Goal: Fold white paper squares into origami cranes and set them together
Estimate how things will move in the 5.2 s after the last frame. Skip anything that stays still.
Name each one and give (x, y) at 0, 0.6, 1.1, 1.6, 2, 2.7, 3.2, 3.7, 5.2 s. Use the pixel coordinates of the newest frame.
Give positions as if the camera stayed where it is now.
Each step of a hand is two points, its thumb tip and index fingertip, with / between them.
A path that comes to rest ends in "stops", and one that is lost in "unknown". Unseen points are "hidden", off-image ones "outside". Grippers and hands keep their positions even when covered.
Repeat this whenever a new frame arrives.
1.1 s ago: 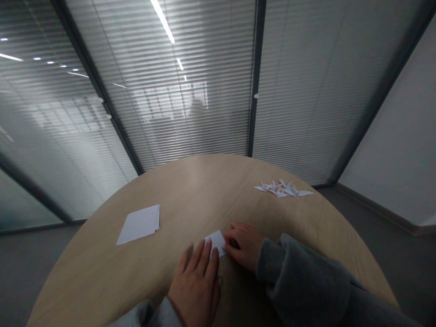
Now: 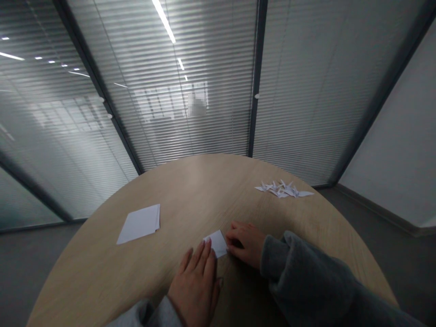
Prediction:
left hand: (211, 276)/(216, 253) (214, 276)/(212, 253) (213, 276)/(214, 251) (213, 275)/(213, 243) (214, 276)/(218, 250) (210, 275)/(221, 258) (209, 274)/(222, 259) stops
right hand: (228, 248)/(232, 250) (230, 247)/(233, 250) (223, 234)/(219, 227) (222, 237)/(225, 237) (223, 234)/(227, 239) (229, 241)/(219, 241) (231, 244)/(223, 248) (222, 241)/(222, 240) (223, 241)/(225, 239)

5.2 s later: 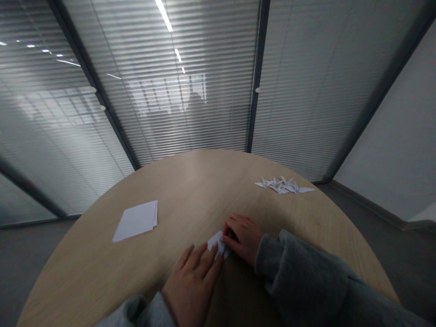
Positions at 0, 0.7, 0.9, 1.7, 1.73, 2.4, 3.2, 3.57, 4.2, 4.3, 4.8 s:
left hand: (208, 274)/(223, 259) (215, 272)/(222, 259) (215, 275)/(223, 260) (215, 283)/(224, 260) (215, 283)/(225, 260) (218, 279)/(225, 255) (216, 281)/(226, 259) (217, 281)/(226, 259) (215, 280)/(225, 257) (215, 281)/(224, 257) (223, 285)/(221, 268)

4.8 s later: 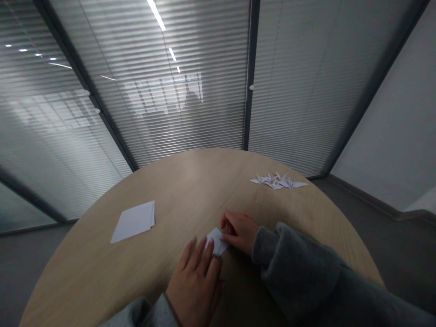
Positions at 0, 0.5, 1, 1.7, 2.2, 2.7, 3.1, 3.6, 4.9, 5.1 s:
left hand: (220, 279)/(218, 262) (217, 277)/(219, 257) (209, 274)/(217, 257) (203, 269)/(214, 253) (194, 280)/(216, 263) (193, 276)/(216, 256) (197, 266)/(214, 246) (198, 256)/(210, 244) (203, 239)/(204, 244) (200, 237)/(201, 242)
right hand: (222, 239)/(223, 229) (219, 249)/(224, 231) (218, 244)/(224, 231) (217, 242)/(224, 230) (221, 238)/(223, 233) (223, 236)/(223, 233) (227, 227)/(221, 229) (228, 234)/(220, 228) (215, 234)/(217, 225) (213, 239)/(215, 227)

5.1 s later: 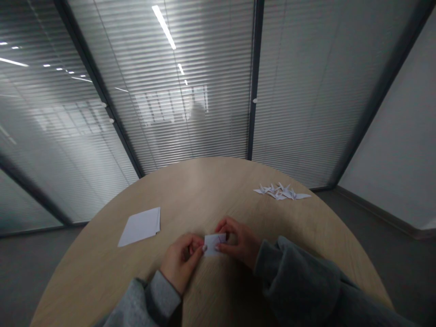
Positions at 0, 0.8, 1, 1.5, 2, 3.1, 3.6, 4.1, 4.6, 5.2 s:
partly folded white paper square: (215, 244) (219, 253) (217, 251) (216, 250) (215, 249) stops
left hand: (204, 245)/(204, 250) (215, 264)/(216, 264) (210, 257)/(212, 262) (206, 259)/(210, 262) (206, 257)/(208, 262) (208, 253)/(208, 258) (207, 252)/(209, 258) (209, 251)/(210, 258) (209, 251)/(210, 256) (202, 274)/(217, 261)
right hand: (216, 248)/(218, 236) (221, 255)/(218, 250) (222, 258)/(218, 253) (220, 260)/(218, 257) (218, 257)/(220, 254) (218, 252)/(222, 251) (218, 250)/(223, 250) stops

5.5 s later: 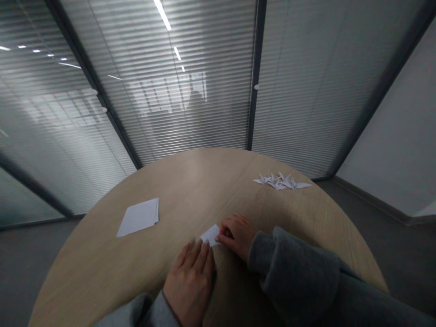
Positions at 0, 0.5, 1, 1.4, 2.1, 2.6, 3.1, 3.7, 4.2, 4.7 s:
left hand: (205, 266)/(213, 252) (202, 265)/(214, 250) (210, 261)/(215, 252) (218, 266)/(217, 252) (223, 269)/(222, 246) (221, 270)/(220, 246) (223, 271)/(223, 249) (222, 272)/(222, 248) (225, 270)/(224, 245) (225, 269)/(221, 246)
right hand: (217, 237)/(222, 238) (218, 237)/(222, 237) (218, 236)/(222, 236) (217, 236)/(220, 236) (223, 238)/(226, 237) (224, 239)/(225, 238) (226, 238)/(226, 238) (228, 238)/(227, 239) (231, 236)/(230, 237) (227, 237)/(229, 236)

